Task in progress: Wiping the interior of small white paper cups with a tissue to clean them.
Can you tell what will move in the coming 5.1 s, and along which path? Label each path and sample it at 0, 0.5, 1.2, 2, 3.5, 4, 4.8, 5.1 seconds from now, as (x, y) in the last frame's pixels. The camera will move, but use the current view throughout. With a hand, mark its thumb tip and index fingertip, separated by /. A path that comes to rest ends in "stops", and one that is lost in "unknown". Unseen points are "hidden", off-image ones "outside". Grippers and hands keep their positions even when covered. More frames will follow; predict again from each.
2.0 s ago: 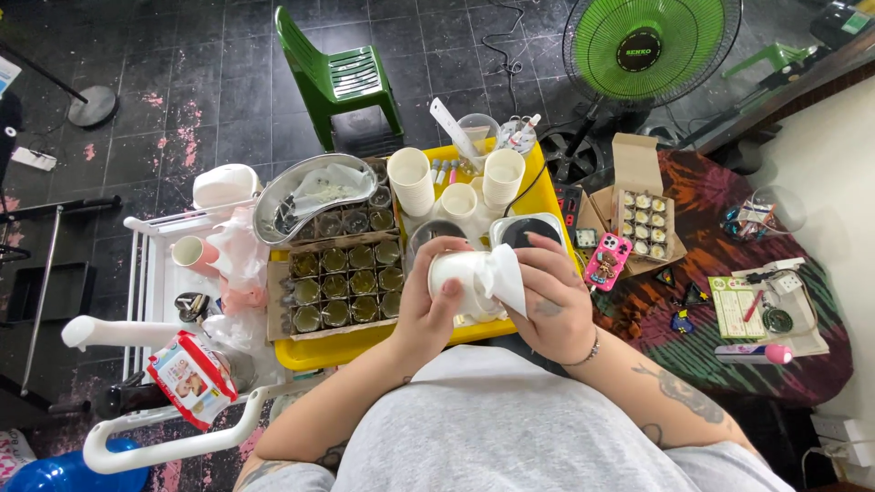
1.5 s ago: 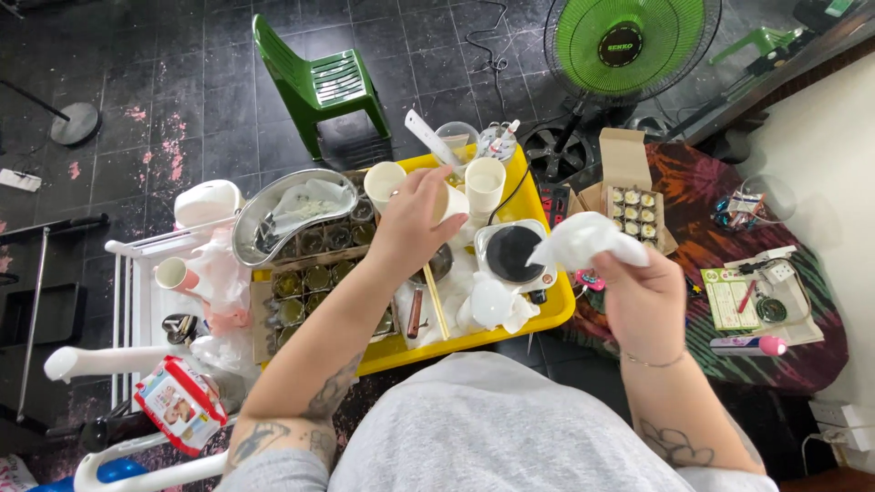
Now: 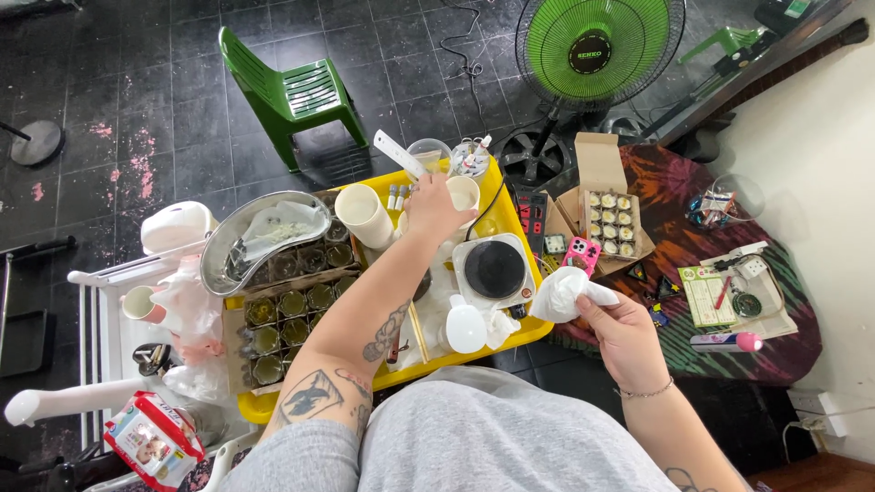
white tissue: (567, 294) (563, 296) (563, 297) (452, 272) (396, 284) (374, 337) (422, 281) (400, 296)
small white paper cup: (462, 194) (465, 193) (463, 192) (430, 286) (372, 327) (358, 374) (336, 313) (370, 337)
left hand: (475, 215)/(444, 181) (476, 219)/(445, 182) (469, 217)/(445, 180) (456, 293)/(432, 244) (390, 298)/(370, 288) (387, 381)/(420, 329) (319, 334)/(333, 264) (384, 346)/(375, 283)
right hand: (585, 301)/(574, 288) (583, 301)/(574, 288) (582, 303)/(572, 291) (469, 289)/(465, 279) (383, 313)/(380, 318) (425, 321)/(404, 325) (435, 295)/(442, 262) (429, 313)/(403, 297)

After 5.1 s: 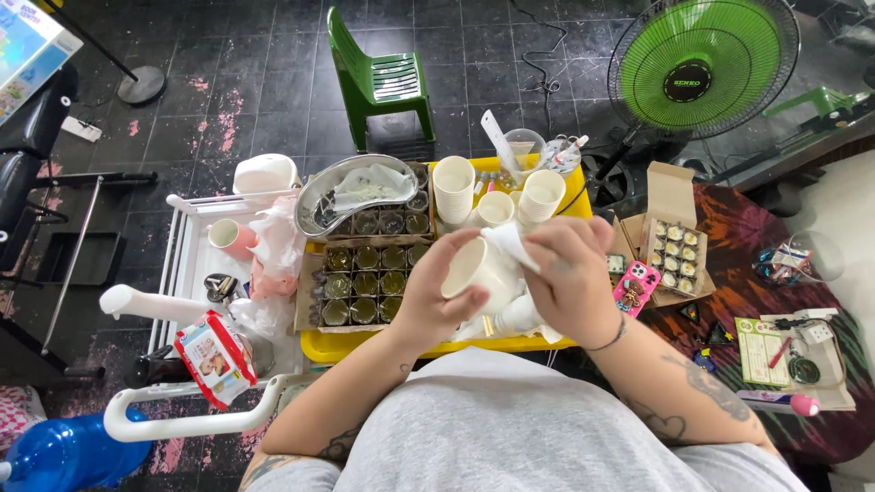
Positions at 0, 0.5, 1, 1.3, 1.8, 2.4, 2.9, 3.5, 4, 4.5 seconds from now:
white tissue: (510, 245) (512, 246) (516, 263) (520, 248) (505, 323) (509, 319) (535, 293) (543, 310) (637, 251) (640, 266)
small white paper cup: (479, 275) (488, 285) (493, 273) (510, 301) (499, 268) (511, 278) (512, 279) (528, 265) (503, 187) (505, 194)
left hand: (487, 287)/(481, 233) (493, 313)/(455, 216) (489, 300)/(481, 291) (494, 333)/(477, 325) (481, 308)/(486, 301) (482, 287)/(496, 300) (481, 281)/(498, 288) (512, 291)/(507, 284) (508, 205)/(502, 207) (503, 212)/(506, 212)
right hand: (531, 268)/(517, 244) (524, 266)/(509, 251) (528, 289)/(518, 279) (535, 266)/(515, 252) (526, 302)/(498, 293) (528, 327)/(514, 326) (551, 311)/(534, 307) (551, 301)/(545, 293) (658, 254)/(651, 236) (660, 267)/(651, 252)

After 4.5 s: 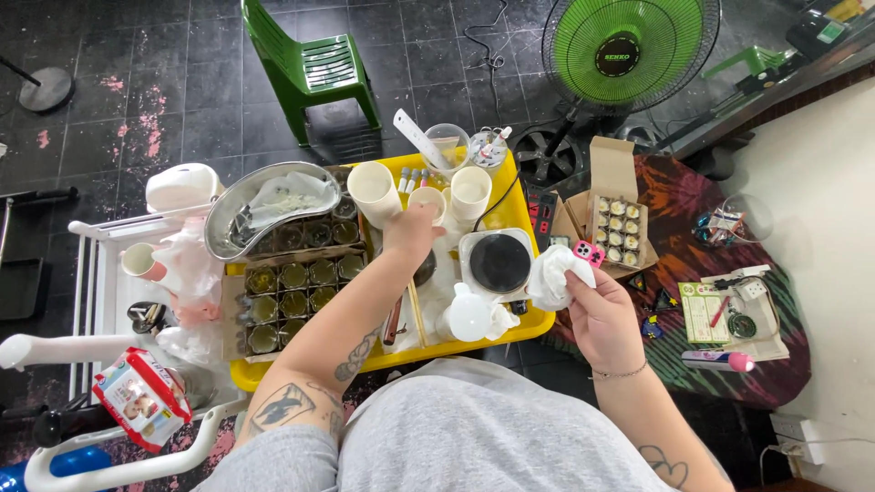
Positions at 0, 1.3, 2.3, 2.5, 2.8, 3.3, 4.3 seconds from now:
white tissue: (558, 276) (554, 283) (548, 288) (545, 288) (536, 277) (504, 234) (488, 212)
left hand: (430, 223)/(433, 223) (481, 204)/(468, 152) (480, 207)/(468, 158) (479, 203)/(469, 162) (480, 198)/(468, 161) (483, 202)/(467, 160) (482, 205)/(465, 180)
right hand: (576, 277)/(567, 261) (571, 282)/(562, 267) (563, 288)/(555, 276) (555, 283)/(546, 269) (548, 262)/(537, 252) (484, 227)/(503, 191) (462, 216)/(488, 176)

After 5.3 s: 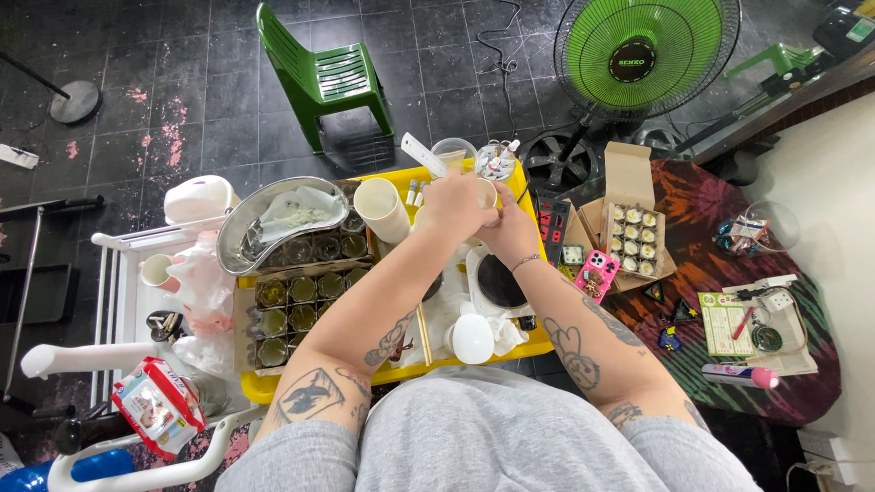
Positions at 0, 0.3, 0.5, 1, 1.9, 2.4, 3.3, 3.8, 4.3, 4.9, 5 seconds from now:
white tissue: hidden hidden hidden (508, 250) hidden hidden (534, 319) (417, 350) (356, 366) stops
small white paper cup: (483, 195) (483, 195) (484, 195) (473, 183) (461, 276) (458, 284) (429, 278) (410, 340) (364, 350) (361, 350) (357, 362)
left hand: (493, 215)/(474, 191) (491, 215)/(473, 192) (490, 213)/(472, 193) (489, 202)/(471, 156) (459, 286)/(486, 307) (465, 298)/(486, 318) (451, 303)/(401, 241) (434, 368)/(411, 310) (386, 381)/(374, 316) (371, 346)/(354, 351) (383, 368)/(341, 348)
right hand: (466, 226)/(492, 184) (466, 228)/(494, 183) (467, 229)/(495, 185) (489, 228)/(519, 189) (457, 362)/(462, 310) (458, 362)/(464, 320) (517, 356)/(513, 288) (413, 341)/(427, 341) (369, 420)/(356, 356) (369, 411)/(354, 362) (360, 436)/(354, 377)

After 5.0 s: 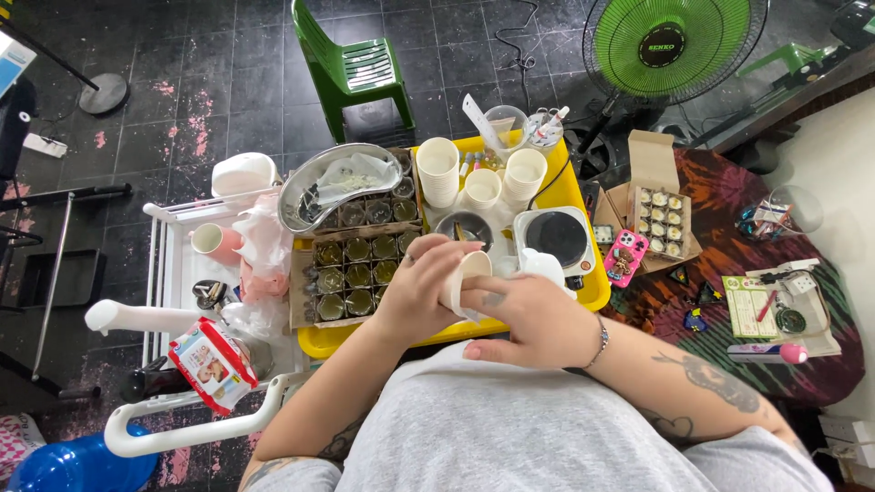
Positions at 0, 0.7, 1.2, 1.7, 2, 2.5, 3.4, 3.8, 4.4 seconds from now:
white tissue: (462, 295) (448, 296) (461, 290) (474, 284) (464, 312) (486, 296) (508, 270) hidden hidden
small white paper cup: (466, 284) (458, 295) (449, 289) (442, 276) (444, 295) (450, 308) (467, 265) (460, 268) (455, 275)
left hand: (481, 297)/(464, 262) (471, 339)/(459, 250) (463, 326)/(462, 254) (466, 326)/(440, 254) (452, 343)/(446, 266) (430, 258)/(473, 264) (458, 274)/(484, 284) (472, 295)/(454, 238) (452, 293)/(450, 242)
right hand: (472, 350)/(458, 302) (479, 380)/(465, 326) (480, 328)/(480, 289) (496, 335)/(452, 303) (479, 340)/(468, 326) (519, 295)/(487, 297) (501, 286)/(473, 276) (488, 305)/(475, 291) (480, 306)/(470, 298)

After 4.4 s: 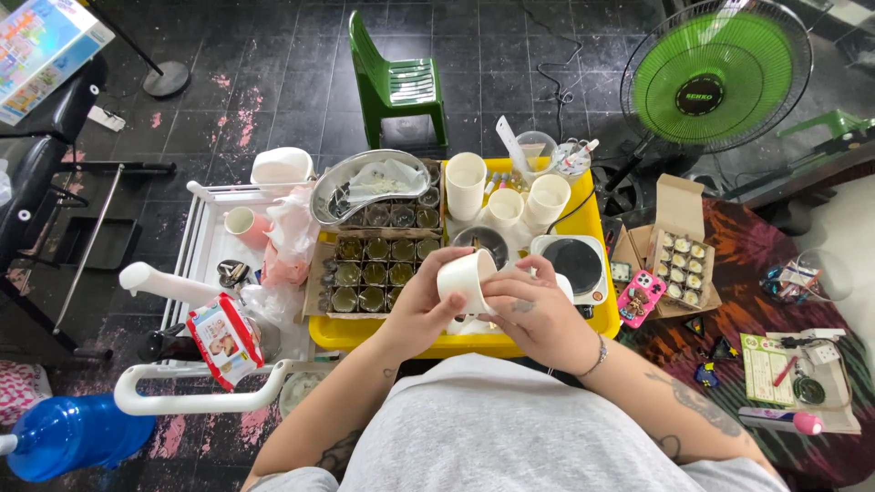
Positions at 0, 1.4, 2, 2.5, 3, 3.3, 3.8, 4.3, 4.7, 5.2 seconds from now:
white tissue: hidden (504, 299) (530, 276) (532, 300) (522, 313) (577, 262) (557, 281) (535, 303) (560, 344) (535, 306)
small white paper cup: (466, 282) (492, 268) (484, 266) (492, 284) (495, 327) (496, 287) (529, 299) (519, 310) (526, 315) (519, 304)
left hand: (460, 298)/(465, 249) (506, 309)/(503, 250) (486, 297)/(488, 234) (505, 321)/(492, 244) (494, 329)/(502, 287) (491, 313)/(489, 317) (519, 343)/(525, 330) (518, 342)/(517, 332) (497, 334)/(512, 329) (525, 343)/(530, 333)
right hand: (487, 315)/(478, 305) (484, 307)/(498, 290) (508, 286)/(513, 270) (512, 309)/(516, 297) (519, 320)/(522, 316) (560, 269)/(565, 259) (552, 267)/(515, 263) (514, 326)/(515, 292) (534, 310)/(512, 288) (524, 334)/(515, 313)

